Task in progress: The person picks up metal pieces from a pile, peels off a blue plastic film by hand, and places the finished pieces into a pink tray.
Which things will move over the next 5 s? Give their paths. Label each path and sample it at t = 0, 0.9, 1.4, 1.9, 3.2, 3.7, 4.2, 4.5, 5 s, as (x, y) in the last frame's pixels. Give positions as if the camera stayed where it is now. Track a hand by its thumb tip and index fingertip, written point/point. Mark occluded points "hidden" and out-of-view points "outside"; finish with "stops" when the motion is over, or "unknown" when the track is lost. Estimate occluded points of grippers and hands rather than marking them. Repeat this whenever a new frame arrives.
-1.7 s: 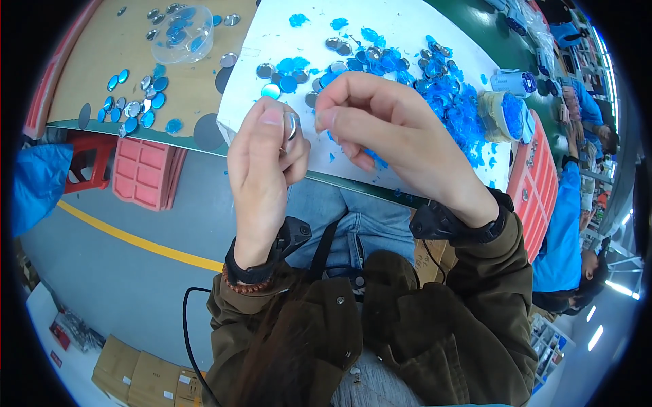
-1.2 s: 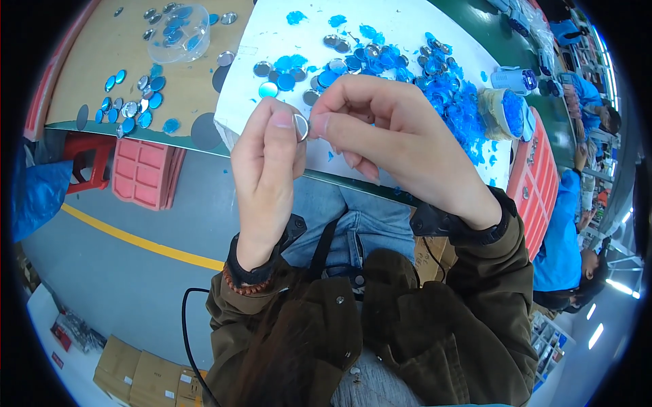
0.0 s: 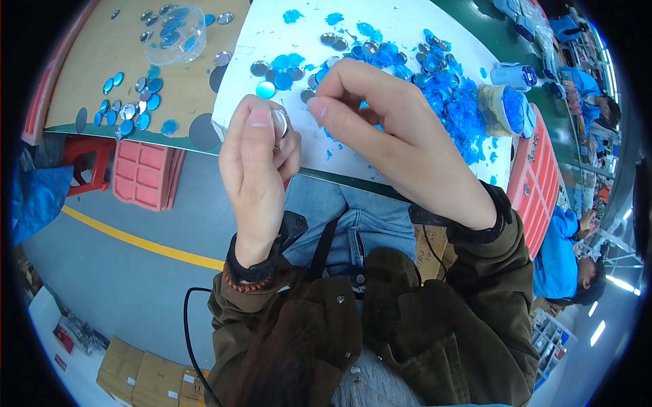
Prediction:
silver metal disc: (279, 123) (240, 161) hidden hidden hidden hidden hidden hidden hidden
metal disc with blue film: (266, 90) (267, 88) (333, 108) (346, 101) (276, 64) hidden hidden hidden hidden
metal disc with blue film: (283, 81) (283, 81) (283, 81) (283, 81) (297, 67) (350, 59) (369, 77) (374, 84) (370, 91)
left hand: (254, 108)/(278, 132) (219, 104)/(237, 128) (311, 90)/(324, 133) (323, 90)/(331, 131) (277, 74)/(272, 91) (345, 73)/(332, 74) (357, 78)/(351, 86) (364, 82)/(360, 94) (359, 86)/(363, 105)
right hand: (326, 120)/(331, 116) (278, 86)/(270, 70) (349, 116)/(353, 102) (351, 116)/(359, 115) (299, 65)/(301, 51) (365, 50)/(354, 52) (380, 66)/(368, 70) (390, 70)/(369, 76) (390, 72)/(367, 85)

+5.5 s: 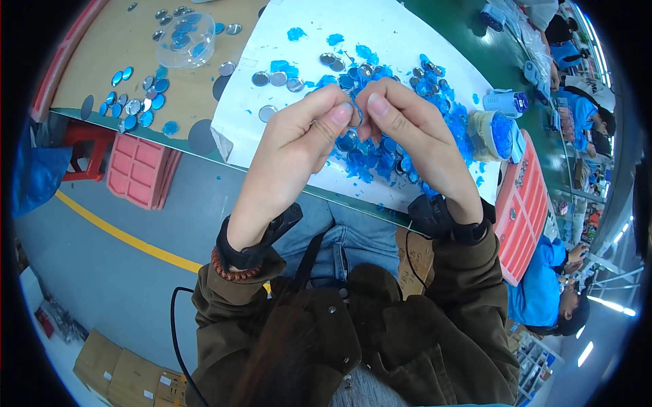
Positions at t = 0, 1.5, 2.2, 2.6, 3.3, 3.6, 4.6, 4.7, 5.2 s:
metal disc with blue film: (260, 78) (260, 77) (300, 115) (321, 114) (328, 118) (333, 110) (349, 121) (349, 119) (326, 142)
left hand: (345, 107)/(349, 131) (272, 104)/(256, 115) (285, 92)/(306, 126) (304, 94)/(319, 132) (310, 100)/(318, 137) (317, 88)/(326, 130) (332, 98)/(347, 136) (333, 98)/(348, 136) (319, 107)/(303, 154)
right hand: (373, 105)/(358, 117) (264, 70)/(263, 59) (318, 109)/(320, 132) (338, 119)/(340, 137) (349, 126)/(350, 133) (355, 124)/(341, 135) (374, 130)/(365, 158) (374, 129)/(367, 158) (396, 111)/(397, 118)

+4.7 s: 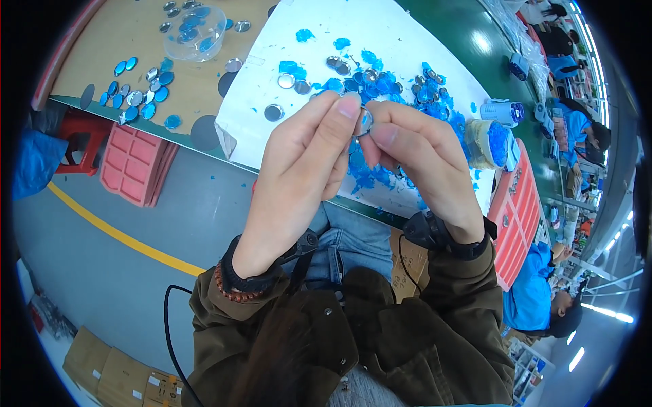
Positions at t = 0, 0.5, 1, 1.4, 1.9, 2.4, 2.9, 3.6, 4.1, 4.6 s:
metal disc with blue film: (363, 122) (340, 143) (352, 128) (351, 152) (344, 142) (344, 142) (340, 153) (344, 143) (340, 156) (345, 145)
left hand: (346, 101)/(356, 138) (331, 108)/(313, 154) (341, 104)/(335, 152) (334, 124)/(314, 162) (328, 125)/(308, 166) (331, 120)/(339, 164) (328, 132)/(311, 173) (336, 120)/(331, 168) (329, 139)/(307, 171) (331, 130)/(316, 170)
right hand: (383, 133)/(374, 161) (402, 117)/(401, 124) (374, 137)/(374, 157) (370, 138)/(382, 142) (354, 153)/(361, 153) (361, 144)/(355, 168) (351, 155)/(359, 163) (362, 139)/(361, 173) (370, 147)/(371, 147) (362, 147)/(362, 146)

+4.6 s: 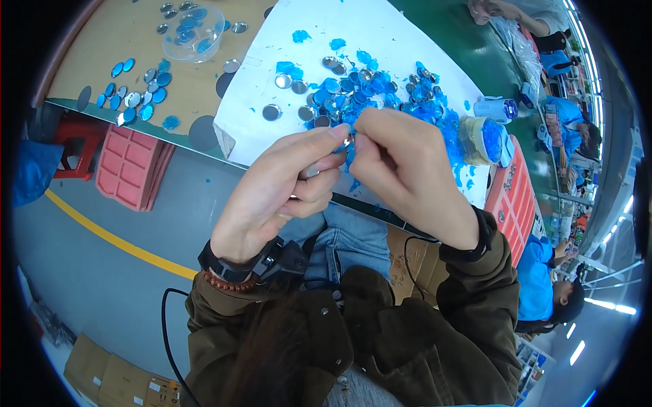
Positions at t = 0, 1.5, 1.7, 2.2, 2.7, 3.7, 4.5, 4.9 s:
left hand: (331, 127)/(316, 167) (357, 150)/(330, 147) (348, 150)/(329, 153) (355, 138)/(341, 137) (358, 124)/(352, 103) (500, 211)/(495, 211) (482, 232)/(488, 218) (487, 227)/(497, 215)
right hand: (361, 144)/(360, 143) (369, 133)/(384, 151) (361, 145)/(377, 164) (367, 135)/(388, 160) (386, 146)/(384, 172) (391, 165)/(401, 145) (391, 147)/(395, 150) (392, 146)/(397, 149)

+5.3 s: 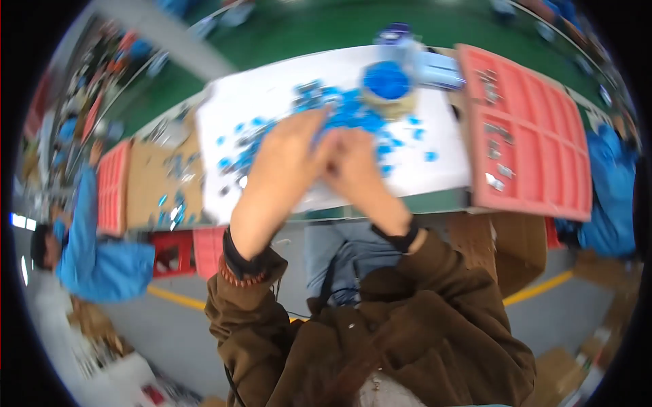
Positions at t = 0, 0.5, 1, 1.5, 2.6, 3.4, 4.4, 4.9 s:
metal disc with blue film: hidden hidden hidden (256, 136) (302, 150) (299, 156) (291, 160) (284, 168)
left hand: (329, 144)/(324, 120) (258, 138)/(255, 130) (252, 138)/(252, 131) (248, 139)/(264, 134) (291, 145)/(300, 157) (285, 149)/(299, 163) (284, 153)/(286, 178) (281, 158)/(273, 185)
right hand: (326, 163)/(325, 148) (309, 146)/(299, 133) (276, 126)/(275, 122) (265, 139)/(261, 130) (307, 139)/(304, 153) (309, 156)/(305, 160) (296, 160)/(299, 172) (288, 164)/(297, 179)

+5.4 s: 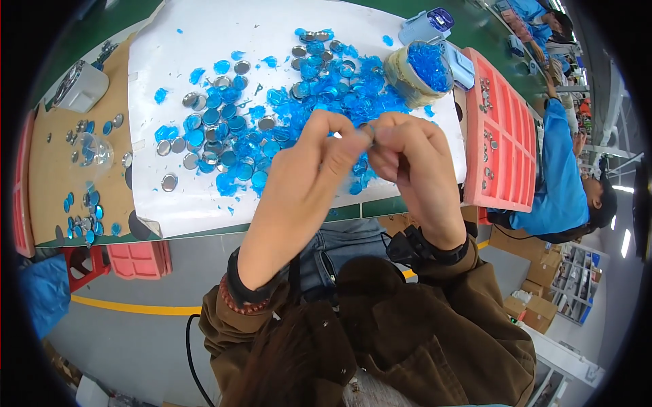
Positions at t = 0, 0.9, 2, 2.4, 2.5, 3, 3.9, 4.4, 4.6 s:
metal disc with blue film: (367, 133) (339, 178) (371, 126) hidden hidden hidden hidden hidden hidden
metal disc with blue film: hidden hidden (284, 145) (304, 133) (322, 135) (312, 141) (303, 137) (310, 143) (305, 142)
left hand: (350, 132)/(348, 148) (331, 158)/(328, 182) (268, 108)/(312, 105) (245, 112)/(310, 100) (266, 120)/(309, 108) (293, 149)/(306, 166) (296, 142)/(295, 171) (300, 147)/(298, 175) (298, 145)/(293, 173)
right hand: (382, 134)/(392, 157) (381, 145)/(396, 154) (388, 98)/(376, 105) (314, 143)/(309, 124) (337, 126)/(319, 123) (322, 151)/(316, 158) (325, 151)/(319, 167) stops

